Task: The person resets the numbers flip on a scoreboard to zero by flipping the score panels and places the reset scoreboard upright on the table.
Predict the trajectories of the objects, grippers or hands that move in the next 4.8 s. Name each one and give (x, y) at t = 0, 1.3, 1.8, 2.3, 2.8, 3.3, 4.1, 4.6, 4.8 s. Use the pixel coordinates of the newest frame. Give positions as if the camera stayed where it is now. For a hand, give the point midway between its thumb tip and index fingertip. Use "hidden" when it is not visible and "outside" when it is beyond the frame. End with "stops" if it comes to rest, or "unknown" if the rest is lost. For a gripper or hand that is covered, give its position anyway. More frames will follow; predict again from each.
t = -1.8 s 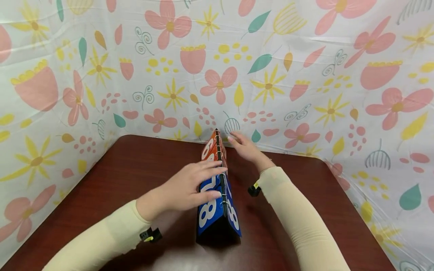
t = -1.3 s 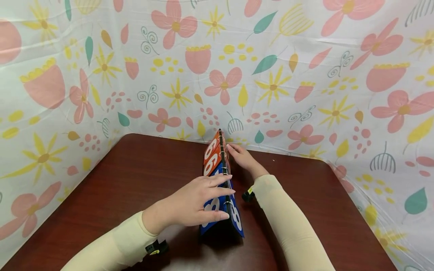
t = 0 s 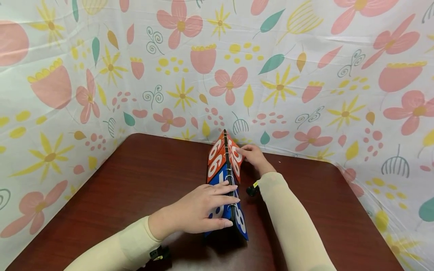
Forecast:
orange number card (6/5): (234, 148) (235, 146) (237, 148) (242, 144) (242, 132) (235, 122) (211, 122) (204, 142) (206, 148)
right hand: (244, 150) (247, 146) (250, 144) (255, 140) (260, 122) (249, 108) (218, 123) (217, 140) (219, 144)

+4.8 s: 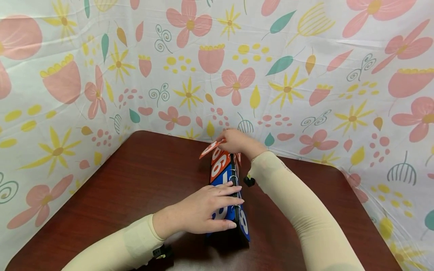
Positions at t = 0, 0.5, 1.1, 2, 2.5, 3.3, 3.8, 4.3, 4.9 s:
orange number card (6/5): (212, 148) (218, 153) (220, 150) stops
orange number card (5/4): hidden hidden hidden (235, 149) (235, 148) (243, 151) (247, 147) (250, 136) (249, 130)
right hand: (224, 144) (228, 148) (222, 145) (242, 142) (242, 149) (257, 151) (267, 145) (272, 134) (259, 129)

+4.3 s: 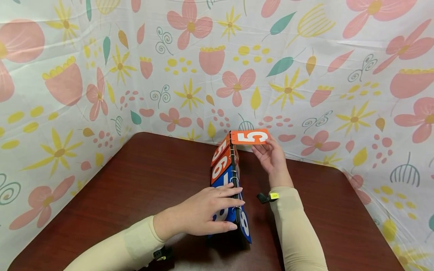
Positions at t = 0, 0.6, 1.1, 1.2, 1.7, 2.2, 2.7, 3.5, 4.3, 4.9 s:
orange number card (5/4): (250, 137) (250, 131) (244, 125) (242, 124) (230, 118) (213, 130) (212, 147) (218, 153) (221, 150) (221, 150)
right hand: (273, 135) (260, 130) (253, 121) (251, 121) (235, 122) (225, 134) (227, 144) (226, 147) (235, 132) (243, 146)

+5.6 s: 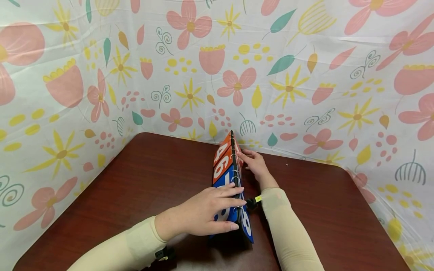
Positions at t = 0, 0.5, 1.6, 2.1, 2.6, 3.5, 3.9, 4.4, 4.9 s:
orange number card (4/3): (237, 150) (242, 151) (245, 150) (247, 148) (252, 140) (249, 126) (239, 121) (218, 123) (210, 142)
right hand: (247, 151) (256, 154) (258, 150) (262, 147) (273, 135) (264, 121) (248, 115) (227, 127) (223, 143)

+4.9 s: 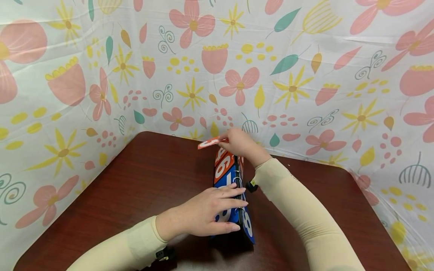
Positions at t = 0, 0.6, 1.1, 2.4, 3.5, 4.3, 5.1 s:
orange number card (4/3): (212, 142) (222, 153) (224, 150) stops
orange number card (3/2): hidden hidden (240, 150) (241, 151) (253, 142) (254, 129) (238, 118)
right hand: (225, 143) (225, 149) (245, 135) (250, 153) (272, 138) (266, 126) (242, 123)

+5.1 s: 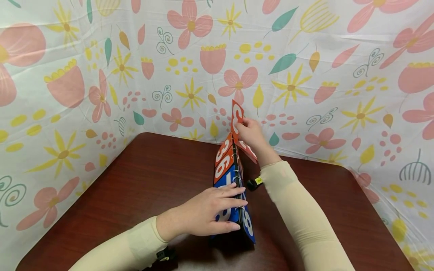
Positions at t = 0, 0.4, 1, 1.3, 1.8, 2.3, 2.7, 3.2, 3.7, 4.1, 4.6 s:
orange number card (3/2): (237, 118) (221, 124) (213, 147) (221, 152) (224, 149) stops
orange number card (2/1): (248, 152) (248, 152) (248, 152) (248, 152) (248, 152) (248, 152) (241, 149) (243, 150) (247, 149) (246, 149) (253, 140)
right hand: (241, 122) (229, 129) (227, 145) (224, 148) (245, 128) (247, 146) (251, 151) (259, 156) (260, 148) (256, 147) (270, 135)

